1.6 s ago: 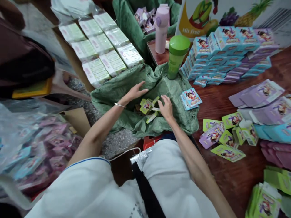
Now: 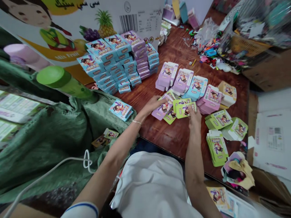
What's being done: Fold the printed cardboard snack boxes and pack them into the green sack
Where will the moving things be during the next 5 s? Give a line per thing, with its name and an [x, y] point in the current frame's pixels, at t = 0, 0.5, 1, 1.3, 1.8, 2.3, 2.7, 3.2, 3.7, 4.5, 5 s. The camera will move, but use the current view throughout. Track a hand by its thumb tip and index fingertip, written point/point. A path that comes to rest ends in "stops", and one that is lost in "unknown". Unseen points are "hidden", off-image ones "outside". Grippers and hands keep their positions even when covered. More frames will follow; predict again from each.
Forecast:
bunch of green and purple snack boxes: [174, 108] [173, 115] [179, 117] [183, 109] [93, 141] [105, 135] [105, 135] hidden hidden hidden hidden
stack of flat green boxes: [217, 148] [217, 148] [217, 148] [217, 148] [217, 148] [217, 148] [217, 148] [209, 142] [195, 132] [201, 124] [201, 124]
green snack box: hidden hidden hidden hidden hidden hidden hidden hidden [204, 132] [191, 132] [193, 134]
left hand: [169, 101]/[165, 101] [169, 105]/[166, 106] [175, 116]/[173, 112] [166, 130]/[166, 114] [56, 154]/[71, 146] unknown
right hand: [189, 105]/[192, 103] [184, 111]/[187, 108] [186, 115]/[187, 110] [186, 120]/[184, 107] [79, 134]/[91, 123] [113, 157]/[109, 150] [195, 151]/[196, 144] [203, 147]/[213, 146] [193, 138]/[202, 135] [194, 134]/[194, 128] [200, 130]/[196, 137]

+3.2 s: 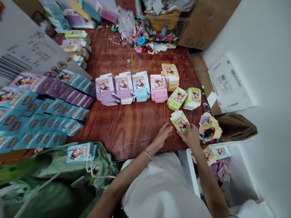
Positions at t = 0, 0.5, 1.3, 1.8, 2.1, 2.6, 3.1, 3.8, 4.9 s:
stack of flat green boxes: [180, 122] [161, 125] [151, 124] stops
green snack box: hidden [166, 123] [149, 136] [150, 136] [150, 127] [144, 131] [129, 134] stops
green snack box: hidden hidden hidden hidden hidden hidden hidden [144, 143] [149, 130]
left hand: [173, 128]/[170, 124] [153, 129]/[148, 121] [150, 130]/[148, 123] [156, 135]/[152, 126] [156, 132]/[149, 119] [152, 134]/[146, 120] [147, 131]/[142, 122] [145, 143]/[157, 138] [154, 137]/[147, 122]
right hand: [178, 131]/[185, 123] [162, 132]/[169, 123] [155, 134]/[154, 128] [157, 127]/[159, 134] [157, 126]/[158, 120] [152, 128]/[150, 123] [155, 132]/[164, 120] [150, 136]/[149, 128] [154, 129]/[155, 127]

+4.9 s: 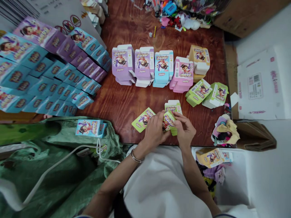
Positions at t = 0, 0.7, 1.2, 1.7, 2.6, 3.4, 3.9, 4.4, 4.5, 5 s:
stack of flat green boxes: [174, 113] [174, 113] [174, 113] [174, 113] [172, 119] [173, 119] [177, 120] [171, 118] stops
green snack box: [143, 120] [143, 120] [125, 116] stops
green snack box: [167, 121] [158, 124] [140, 113] [137, 115] stops
green snack box: hidden hidden hidden hidden hidden hidden [183, 131] [179, 116] [183, 116] [171, 127]
left hand: [169, 128]/[165, 111] [160, 131]/[160, 115] [150, 121]/[137, 107] [165, 120]/[177, 117] [169, 117]/[180, 118] [164, 106]/[173, 103] [161, 100]/[175, 101] [167, 107]/[161, 100] [171, 110]/[167, 102] [173, 115]/[176, 115]
right hand: [174, 120]/[174, 118] [170, 123]/[166, 119] [170, 121]/[181, 110] [165, 132]/[170, 118] [176, 117]/[182, 107] [161, 134]/[175, 114] [174, 129]/[180, 120] [184, 119]/[183, 118] [187, 121]/[185, 120] [180, 118]/[184, 105]

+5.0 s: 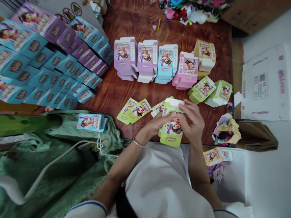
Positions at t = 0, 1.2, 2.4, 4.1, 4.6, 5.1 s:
green snack box: [173, 124] [164, 114] [144, 111] [144, 114] stops
green snack box: hidden hidden [167, 108] [167, 130] [171, 119] [177, 119]
left hand: [176, 111]/[178, 112] [173, 120]/[164, 101] [160, 119]/[153, 103] [174, 123]/[177, 127] [167, 116]/[163, 101] [179, 133]/[174, 109]
right hand: [183, 115]/[188, 102] [174, 110]/[175, 106] [171, 105]/[176, 99] [175, 119]/[174, 111] [173, 121]/[179, 109] [184, 116]/[188, 110]

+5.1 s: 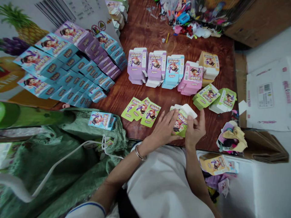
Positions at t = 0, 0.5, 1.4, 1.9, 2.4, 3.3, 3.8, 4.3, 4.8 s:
green snack box: [181, 121] [173, 119] [155, 113] [157, 117] stops
green snack box: hidden hidden hidden [179, 116] [179, 117] [180, 133] [182, 121] [186, 120] [180, 119]
left hand: [183, 135]/[179, 111] [172, 126]/[170, 109] [164, 115]/[163, 103] [180, 124]/[177, 114] [184, 118]/[182, 112] [186, 126]/[191, 128] [179, 115]/[175, 103] [188, 131]/[183, 111] [180, 125]/[179, 110]
right hand: [189, 118]/[192, 113] [181, 113]/[179, 110] [176, 119]/[185, 113] [179, 120]/[184, 113] [183, 119]/[184, 113] [193, 121]/[195, 112] [190, 121]/[192, 111] [192, 118]/[196, 115] [190, 115]/[188, 112]

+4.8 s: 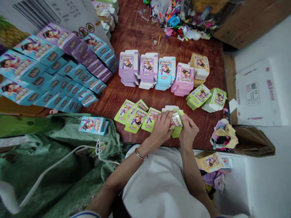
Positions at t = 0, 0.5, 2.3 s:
green snack box: [174, 121] [165, 120] [125, 109]
left hand: [174, 126]/[173, 111] [167, 123]/[165, 109] [139, 107]/[129, 98]
right hand: [183, 116]/[182, 113] [169, 125]/[168, 114] unknown

